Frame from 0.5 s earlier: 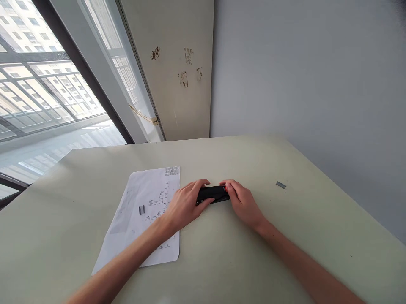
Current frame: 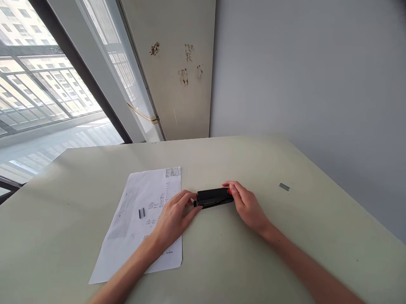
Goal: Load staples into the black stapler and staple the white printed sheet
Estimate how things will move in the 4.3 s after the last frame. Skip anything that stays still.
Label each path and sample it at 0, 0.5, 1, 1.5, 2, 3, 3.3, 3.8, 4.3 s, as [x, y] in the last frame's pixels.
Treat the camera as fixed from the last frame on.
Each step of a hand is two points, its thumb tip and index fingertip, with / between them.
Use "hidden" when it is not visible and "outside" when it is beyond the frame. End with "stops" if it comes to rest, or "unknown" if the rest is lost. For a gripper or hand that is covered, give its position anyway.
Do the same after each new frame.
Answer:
small silver staple strip: [142, 213] [142, 213] [142, 213] [142, 213] [141, 213] [170, 194] [175, 196] [181, 199] [188, 199]
left hand: [200, 205]/[200, 201] [199, 204]/[197, 203] [189, 204]/[191, 202] [161, 187]/[152, 197] [152, 194]/[139, 209] [168, 195]/[170, 196] [173, 197]/[178, 195] [180, 198]/[183, 202] [185, 195]/[187, 202]
right hand: [231, 186]/[222, 188] [231, 186]/[221, 189] [220, 200]/[221, 194] stops

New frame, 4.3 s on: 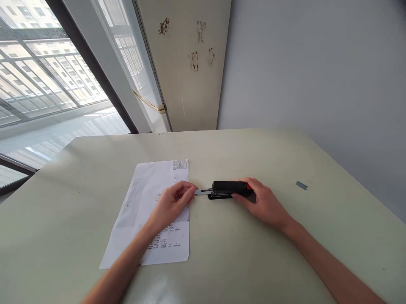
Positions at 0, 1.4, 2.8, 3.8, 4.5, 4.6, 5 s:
black stapler with orange button: [231, 190] [231, 190] [233, 200] [228, 210] [238, 195] [241, 193] [242, 193]
white printed sheet: [153, 212] [153, 212] [153, 212] [153, 212] [175, 235] [176, 236] [181, 238]
small silver staple strip: [198, 193] [204, 192] [212, 211] hidden hidden hidden hidden
left hand: [195, 188]/[196, 195] [199, 191]/[202, 191] [209, 213]/[208, 214] [213, 215]/[205, 216] [159, 177]/[154, 174] [165, 179]/[158, 175] [176, 183]/[168, 179]
right hand: [235, 194]/[234, 186] [235, 194]/[236, 186] [235, 202]/[233, 194] [228, 214]/[228, 205] [236, 197]/[239, 192] [238, 197]/[240, 190] [239, 195]/[242, 190]

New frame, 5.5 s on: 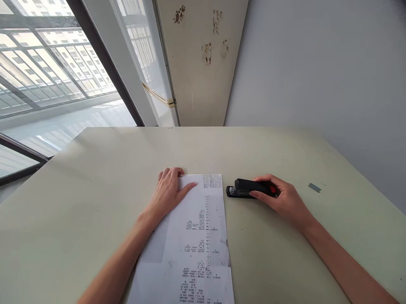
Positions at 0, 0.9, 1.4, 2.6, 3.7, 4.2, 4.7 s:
black stapler with orange button: [253, 188] [254, 189] [250, 188] [234, 185] [237, 187] [235, 188] [233, 189]
white printed sheet: [189, 238] [208, 243] [210, 247] [207, 248] stops
left hand: [195, 183]/[185, 178] [200, 182]/[198, 178] [206, 198]/[205, 182] [214, 203]/[214, 186] [212, 203]/[214, 186] stops
right hand: [250, 190]/[253, 185] [249, 192]/[250, 185] [252, 170]/[243, 175] [222, 168]/[220, 173] [227, 162]/[221, 170] [223, 164]/[218, 172] [221, 169]/[216, 173]

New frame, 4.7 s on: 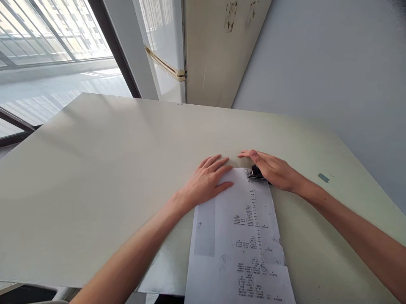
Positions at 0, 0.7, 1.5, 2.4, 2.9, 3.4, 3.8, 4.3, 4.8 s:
white printed sheet: [236, 233] [235, 233] [223, 221] [221, 224] stops
left hand: [232, 184]/[233, 169] [232, 184]/[234, 169] [239, 198]/[241, 173] [237, 199]/[242, 178] unknown

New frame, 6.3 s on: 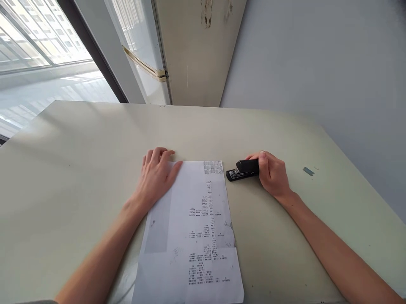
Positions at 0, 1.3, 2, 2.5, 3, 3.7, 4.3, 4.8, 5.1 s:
black stapler with orange button: [246, 169] [231, 150] [215, 145] [227, 161] [218, 163] [192, 164] [193, 168] [197, 173] [196, 173]
white printed sheet: [189, 226] [183, 224] [178, 225] [184, 227] [274, 226] [270, 216] [271, 181] stops
left hand: [180, 163]/[177, 155] [172, 159]/[172, 163] [170, 158]/[171, 162] [174, 159]/[173, 165] [206, 165]/[204, 148] [184, 167]/[181, 155] [183, 174]/[178, 176] [184, 187]/[183, 170] [172, 189]/[172, 162]
right hand: [262, 155]/[247, 166] [231, 153]/[232, 146] [215, 150]/[215, 141] [230, 169]/[225, 158] [306, 182]/[298, 182] [249, 208]/[249, 179] [233, 185]/[226, 164] [216, 186]/[213, 164] [216, 183]/[212, 168]

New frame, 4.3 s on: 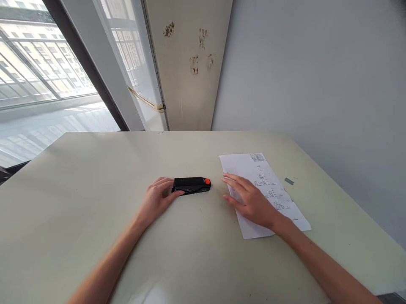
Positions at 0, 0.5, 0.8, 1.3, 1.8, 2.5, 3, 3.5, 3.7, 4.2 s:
black stapler with orange button: [192, 185] [196, 189] [194, 190] [194, 192] [189, 202] [201, 184] [201, 181] [190, 176] [173, 159] [163, 146]
small silver staple strip: hidden hidden [168, 196] [168, 193] [180, 197] [198, 203] [198, 203] [198, 203] [198, 203] hidden
left hand: [183, 191]/[179, 193] [185, 202]/[183, 188] [174, 205]/[173, 181] [149, 167]/[167, 173] [166, 181]/[176, 179] [189, 197]/[195, 180] [188, 197]/[187, 179] [184, 182]/[178, 170] [169, 165]/[160, 155] [158, 152]/[150, 143]
right hand: [226, 198]/[219, 180] [213, 200]/[208, 180] [212, 197]/[208, 184] [193, 192]/[196, 190] [193, 187]/[184, 199] [204, 187]/[203, 181] [204, 183]/[201, 178] [208, 190]/[205, 180] [202, 207]/[200, 196] [220, 190]/[219, 191]

